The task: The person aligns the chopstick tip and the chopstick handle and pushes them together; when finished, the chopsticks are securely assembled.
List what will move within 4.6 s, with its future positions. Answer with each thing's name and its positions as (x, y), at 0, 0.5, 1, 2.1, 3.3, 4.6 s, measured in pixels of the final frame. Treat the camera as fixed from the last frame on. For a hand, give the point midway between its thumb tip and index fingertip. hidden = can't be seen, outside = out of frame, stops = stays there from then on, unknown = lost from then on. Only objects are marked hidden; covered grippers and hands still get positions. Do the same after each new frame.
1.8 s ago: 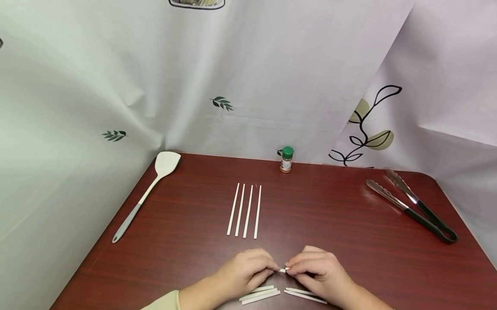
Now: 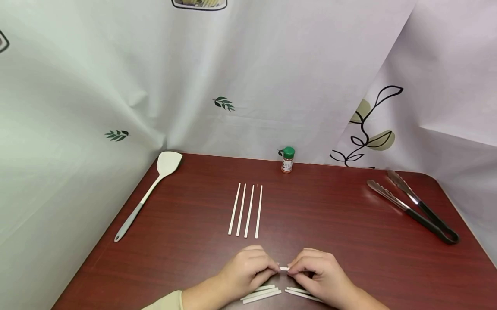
white chopstick handle: (269, 269) (269, 269) (266, 258) (275, 249) (271, 235) (271, 233)
white chopstick tip: (307, 270) (306, 270) (304, 258) (305, 227) (273, 208) (271, 203)
left hand: (276, 276) (275, 275) (271, 264) (272, 260) (270, 257) (270, 247)
right hand: (286, 278) (287, 278) (293, 265) (298, 227) (269, 220) (269, 220)

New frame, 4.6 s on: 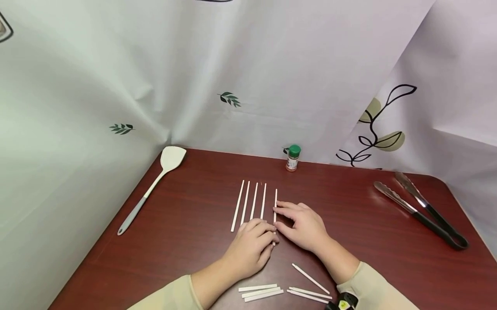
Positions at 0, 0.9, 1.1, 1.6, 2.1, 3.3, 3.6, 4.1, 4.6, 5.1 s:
white chopstick handle: (257, 288) (257, 288) (257, 288) (257, 288) (257, 288) (259, 287) (260, 286) (262, 290) (269, 295) (270, 262)
white chopstick tip: (311, 278) (311, 278) (311, 278) (311, 278) (309, 277) (311, 274) (310, 274) (310, 275) (310, 275) (319, 258)
white chopstick handle: (261, 292) (261, 292) (261, 292) (261, 292) (261, 292) (262, 291) (262, 291) (263, 293) (271, 298) (262, 297)
left hand: (273, 246) (272, 244) (272, 244) (275, 270) (275, 297) (259, 292) (259, 294) (256, 298) (262, 298) (278, 267)
right hand: (272, 219) (277, 219) (281, 224) (293, 266) (292, 282) (292, 271) (292, 269) (291, 271) (291, 270) (301, 254)

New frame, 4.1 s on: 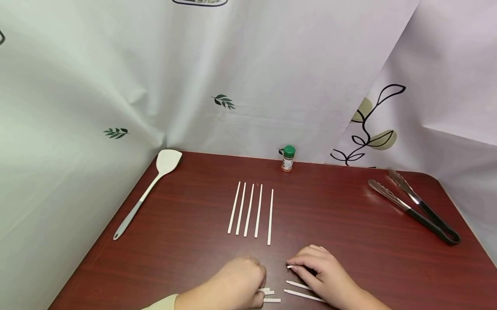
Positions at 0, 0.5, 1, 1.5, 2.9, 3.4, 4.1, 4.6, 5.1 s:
white chopstick handle: (259, 290) (266, 295) (266, 262) (273, 258) (275, 262) (275, 262) (274, 264) (276, 263) (279, 258)
white chopstick tip: (306, 274) (306, 274) (315, 257) (308, 265) (310, 266) (310, 265) (309, 263) (307, 252) (306, 235)
left hand: (253, 299) (259, 299) (275, 266) (278, 264) (280, 268) (279, 268) (275, 272) (281, 271) (279, 267)
right hand: (287, 270) (287, 269) (297, 253) (290, 268) (291, 269) (291, 269) (293, 272) (292, 262) (299, 241)

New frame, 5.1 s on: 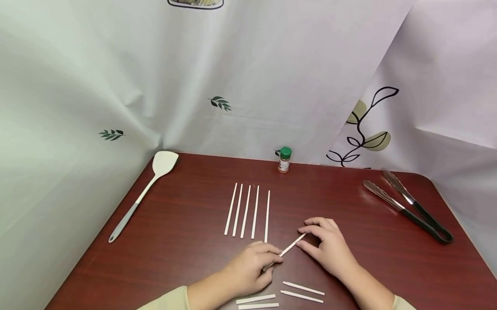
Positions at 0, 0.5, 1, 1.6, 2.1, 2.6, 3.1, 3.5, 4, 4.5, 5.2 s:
white chopstick handle: (276, 259) (281, 257) (277, 247) (276, 243) (276, 240) (276, 236) (278, 230) stops
white chopstick tip: (302, 236) (293, 227) (284, 218) (282, 213) (279, 211) (278, 207) stops
left hand: (276, 268) (276, 268) (276, 263) (273, 254) (273, 250) (274, 245) (275, 239) (274, 240) (275, 244) (270, 266) (265, 298)
right hand: (296, 242) (293, 233) (282, 223) (277, 225) (275, 222) (274, 217) (274, 214) (273, 214) (278, 216) (280, 225) (291, 258)

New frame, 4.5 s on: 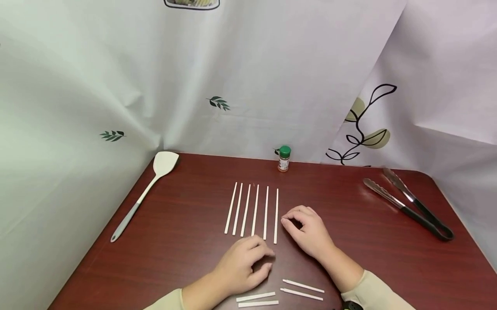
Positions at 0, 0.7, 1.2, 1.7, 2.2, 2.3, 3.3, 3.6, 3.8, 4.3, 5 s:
white chopstick handle: (256, 296) (256, 296) (256, 296) (259, 291) (258, 290) (258, 289) (259, 280) (260, 273) (263, 275) (267, 279) (270, 285)
white chopstick tip: (304, 286) (304, 286) (302, 286) (302, 287) (303, 289) (303, 289) (309, 270) (309, 274) (308, 278) (305, 284) (305, 289)
white chopstick handle: (259, 304) (259, 304) (259, 304) (260, 295) stops
left hand: (269, 264) (264, 296) (265, 305) (263, 301) (262, 300) (261, 299) (263, 290) (264, 283) (269, 283) (272, 287) (273, 291)
right hand: (280, 223) (290, 256) (290, 299) (290, 295) (293, 297) (294, 298) (295, 271) (293, 277) (291, 285) (288, 290) (289, 298)

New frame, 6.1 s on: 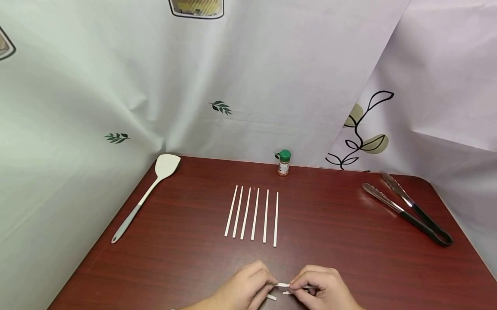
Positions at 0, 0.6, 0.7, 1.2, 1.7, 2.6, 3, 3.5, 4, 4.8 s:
white chopstick handle: (271, 284) (271, 285) (271, 285) (271, 284) (271, 266) (278, 265) (284, 262) (287, 263) (287, 258) (286, 241)
white chopstick tip: (307, 287) (307, 288) (307, 288) (307, 287) (308, 274) (306, 240) (297, 228) (291, 229) (289, 225) (287, 212)
left hand: (273, 289) (273, 291) (273, 291) (275, 290) (263, 270) (270, 278) (281, 279) (287, 281) (287, 275) (287, 258)
right hand: (291, 296) (290, 298) (289, 298) (288, 297) (294, 281) (305, 239) (295, 225) (288, 225) (284, 224) (282, 224)

